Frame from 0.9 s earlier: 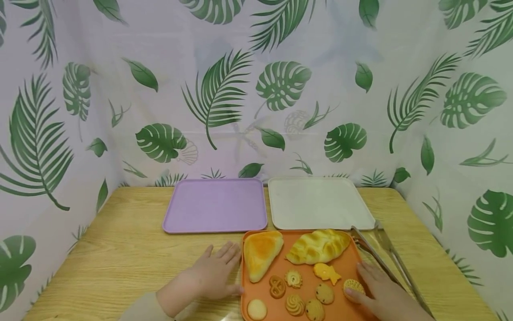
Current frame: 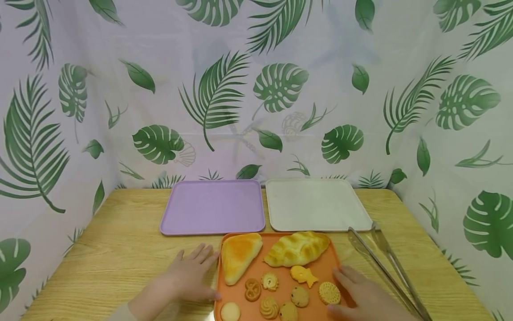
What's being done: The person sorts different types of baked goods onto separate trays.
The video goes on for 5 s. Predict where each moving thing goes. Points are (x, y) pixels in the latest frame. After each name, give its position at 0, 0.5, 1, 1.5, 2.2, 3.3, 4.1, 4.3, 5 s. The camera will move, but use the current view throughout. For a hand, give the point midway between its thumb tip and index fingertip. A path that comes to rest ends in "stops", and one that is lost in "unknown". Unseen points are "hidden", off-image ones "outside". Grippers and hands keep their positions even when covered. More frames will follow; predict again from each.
orange tray: (282, 280) (264, 280) (259, 280) stops
metal tongs: (387, 265) (387, 265) (387, 265) (387, 265) (385, 264) hidden (368, 227) (358, 226) (334, 234)
left hand: (232, 263) (214, 263) (209, 264) stops
right hand: (333, 276) (320, 281) (316, 281) (353, 228) (379, 241) unknown

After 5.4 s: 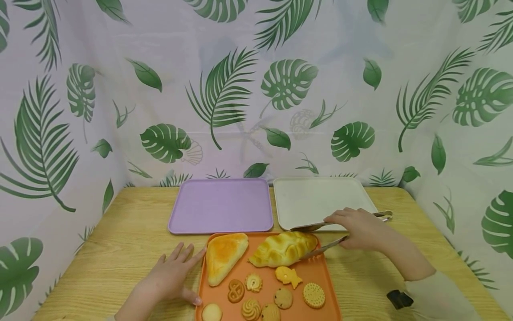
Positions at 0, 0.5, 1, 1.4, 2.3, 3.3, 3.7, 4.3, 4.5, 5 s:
metal tongs: (337, 234) (333, 234) (335, 228) (329, 210) (288, 176) (251, 179) (246, 182) (249, 182) (255, 181) (276, 190)
croissant: (283, 250) (281, 249) (283, 241) (277, 220) (239, 180) (213, 185) (210, 189) stops
right hand: (334, 227) (332, 229) (335, 223) (330, 206) (292, 176) (259, 178) (254, 180) (255, 180) (260, 179) (278, 189)

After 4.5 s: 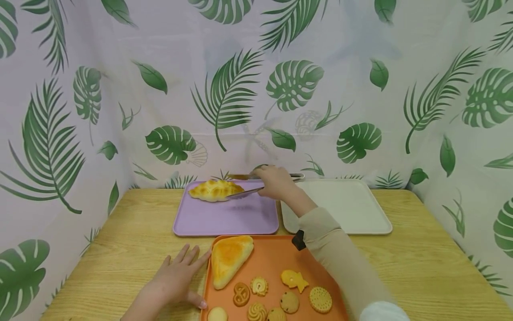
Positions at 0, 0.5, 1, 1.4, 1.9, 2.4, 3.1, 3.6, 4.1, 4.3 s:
metal tongs: (260, 183) (281, 192) (284, 216) (276, 228) (270, 234) (272, 237) (285, 218) (287, 199) stops
triangular bread: (230, 258) (230, 258) (230, 258) (230, 258) (230, 258) (229, 259) (238, 234) (244, 209) stops
right hand: (264, 181) (283, 190) (287, 212) (280, 224) (276, 229) (277, 232) (289, 215) (290, 200) stops

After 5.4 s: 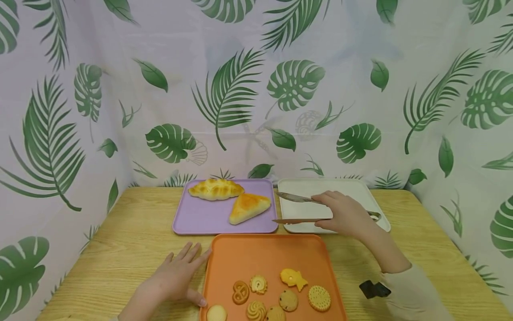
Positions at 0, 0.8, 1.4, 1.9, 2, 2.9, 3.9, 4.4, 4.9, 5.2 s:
metal tongs: (322, 210) (350, 254) (335, 267) (338, 264) (338, 263) (333, 268) (353, 253) (386, 235) (398, 232) (397, 227)
fish-shaped cookie: (293, 278) (293, 278) (291, 277) (292, 269) (292, 268) (292, 270) (310, 246) (338, 218) (361, 213) (366, 209)
right hand: (317, 207) (343, 246) (329, 259) (330, 256) (331, 255) (326, 261) (343, 245) (372, 227) (387, 222) (387, 219)

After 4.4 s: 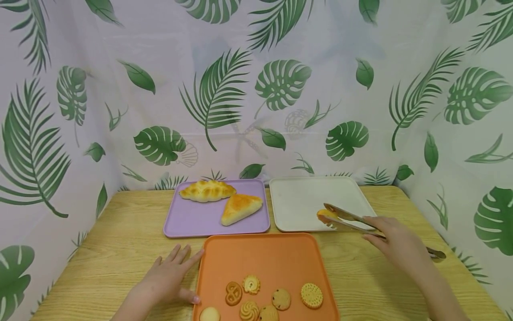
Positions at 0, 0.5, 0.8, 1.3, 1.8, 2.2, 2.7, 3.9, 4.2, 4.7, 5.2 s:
metal tongs: (374, 230) (386, 227) (386, 223) (382, 212) (379, 208) (381, 211) (377, 220) (344, 264) (345, 270) (337, 257) (336, 259)
fish-shaped cookie: (328, 216) (351, 209) (355, 206) (355, 200) (352, 198) hidden hidden (350, 197) stops
round embossed biscuit: (311, 295) (311, 295) (311, 295) (311, 295) (311, 295) (311, 295) (311, 295) (311, 295) (311, 295) (299, 269) (299, 270)
right hand: (362, 223) (376, 218) (377, 215) (372, 204) (372, 201) (370, 203) (367, 212) (339, 256) (339, 264) (332, 249) (330, 251)

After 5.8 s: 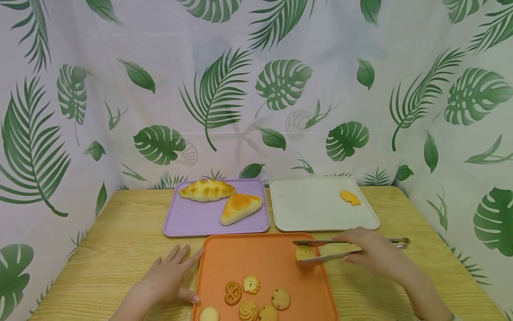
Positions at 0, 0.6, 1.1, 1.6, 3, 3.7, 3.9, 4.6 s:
metal tongs: (347, 248) (387, 224) (399, 227) (398, 231) (368, 220) (338, 240) (328, 256) (315, 278)
round embossed biscuit: (305, 255) (342, 215) (361, 213) stops
right hand: (339, 242) (374, 218) (387, 218) (387, 220) (360, 213) (332, 232) (323, 248) (314, 271)

